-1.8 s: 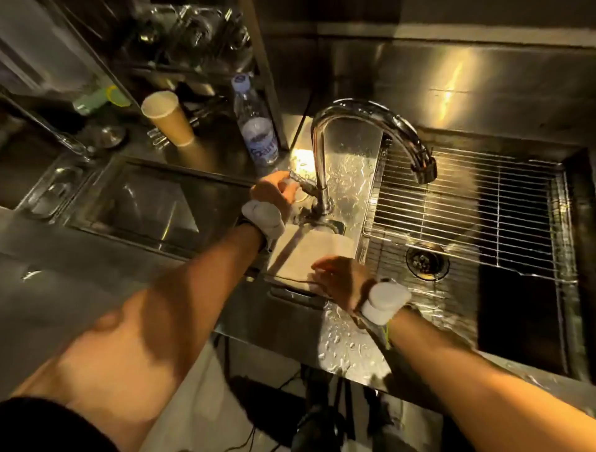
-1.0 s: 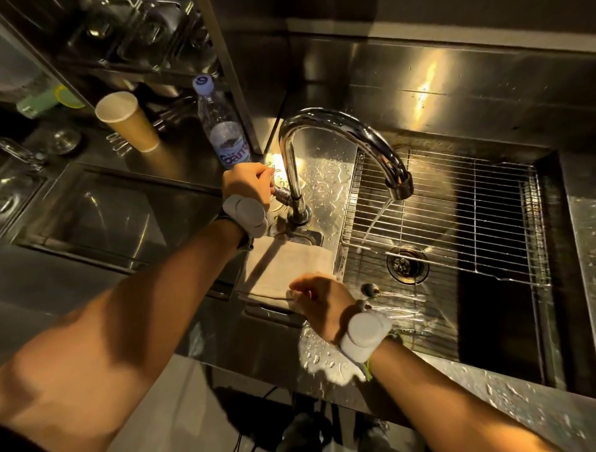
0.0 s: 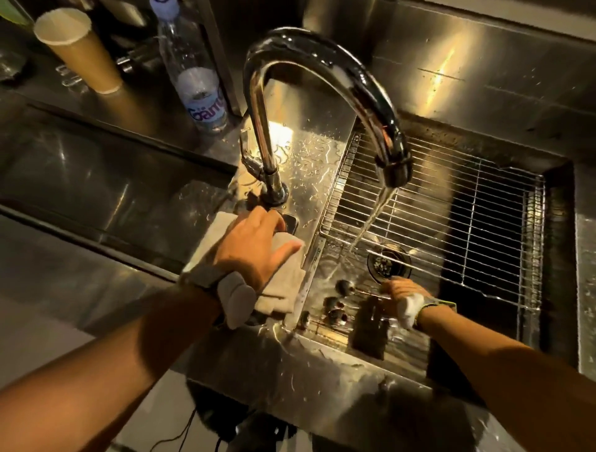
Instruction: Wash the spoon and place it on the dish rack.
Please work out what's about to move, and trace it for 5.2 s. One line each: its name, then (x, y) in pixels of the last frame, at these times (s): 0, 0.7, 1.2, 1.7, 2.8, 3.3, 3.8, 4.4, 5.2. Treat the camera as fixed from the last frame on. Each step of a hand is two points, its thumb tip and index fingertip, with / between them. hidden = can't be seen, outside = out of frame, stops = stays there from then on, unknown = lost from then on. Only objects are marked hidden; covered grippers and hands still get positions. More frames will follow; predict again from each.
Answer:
small steel spoon: (365, 293) (358, 286) (375, 295) (370, 268) (447, 221) (437, 226) stops
small steel spoon: (352, 308) (352, 308) (352, 308) (352, 308) (352, 308) (353, 309) (358, 300) (344, 251) (352, 270)
left hand: (303, 241)/(282, 230) (298, 239)/(281, 228) (308, 224)/(309, 231) (367, 224)/(356, 249) (326, 237)/(326, 201) (318, 240)/(324, 202) (318, 239)/(323, 202) (349, 237)/(335, 218) (338, 211)/(329, 233)
right hand: (375, 300)/(382, 293) (367, 300)/(371, 299) (379, 303)/(376, 308) (371, 277)/(381, 290) (440, 227)/(445, 234) (367, 317)/(368, 316) (362, 308)/(373, 307) (344, 263)/(347, 274) (354, 285)/(358, 294)

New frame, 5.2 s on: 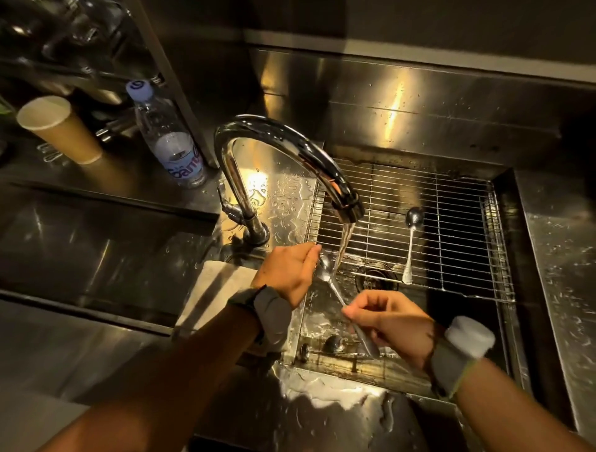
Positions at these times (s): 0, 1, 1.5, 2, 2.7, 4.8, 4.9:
small steel spoon: (340, 296) (389, 234) stops
small steel spoon: (354, 348) (354, 348) (353, 332) (352, 318) (351, 296) (364, 232) (364, 232)
long-handled steel spoon: (348, 358) (348, 358) (348, 358) (348, 358) (348, 358) (351, 336) (365, 335)
left hand: (318, 244)/(313, 265) (302, 274)/(300, 238) (301, 273)/(299, 238) (300, 270)/(300, 241) (336, 247)/(335, 260) (306, 261)/(304, 228) (306, 264)/(303, 232)
right hand: (343, 311)/(348, 320) (355, 328)/(359, 330) unknown

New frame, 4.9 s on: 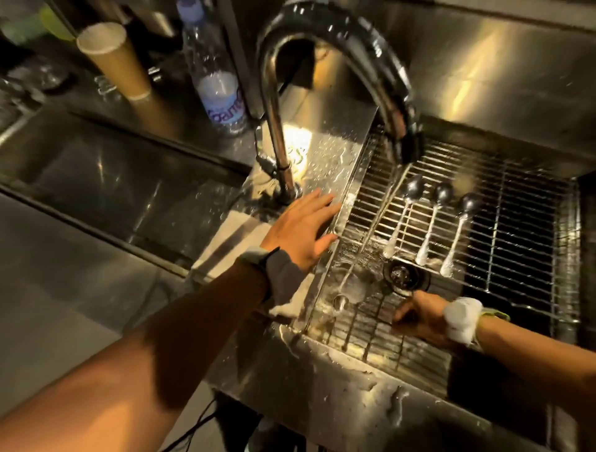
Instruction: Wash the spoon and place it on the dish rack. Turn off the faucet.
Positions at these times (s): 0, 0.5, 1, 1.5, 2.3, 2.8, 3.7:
long-handled steel spoon: (386, 322) (399, 286) (402, 322) (367, 240) (406, 201) (388, 210) (364, 180)
folded white cloth: (236, 249) (236, 249) (236, 249) (236, 249) (236, 249) (236, 249) (231, 268)
left hand: (336, 231)/(339, 195) (372, 225)/(362, 206) (362, 244)/(359, 239) (336, 156)/(340, 159) (335, 231)/(332, 211) (335, 228)/(334, 207) (258, 154)/(266, 116)
right hand: (397, 339)/(401, 339) (374, 267)/(396, 277) (395, 317)/(405, 334) (362, 252)/(358, 259) (395, 209)/(396, 206) (384, 199)/(392, 214) (257, 206)/(245, 212)

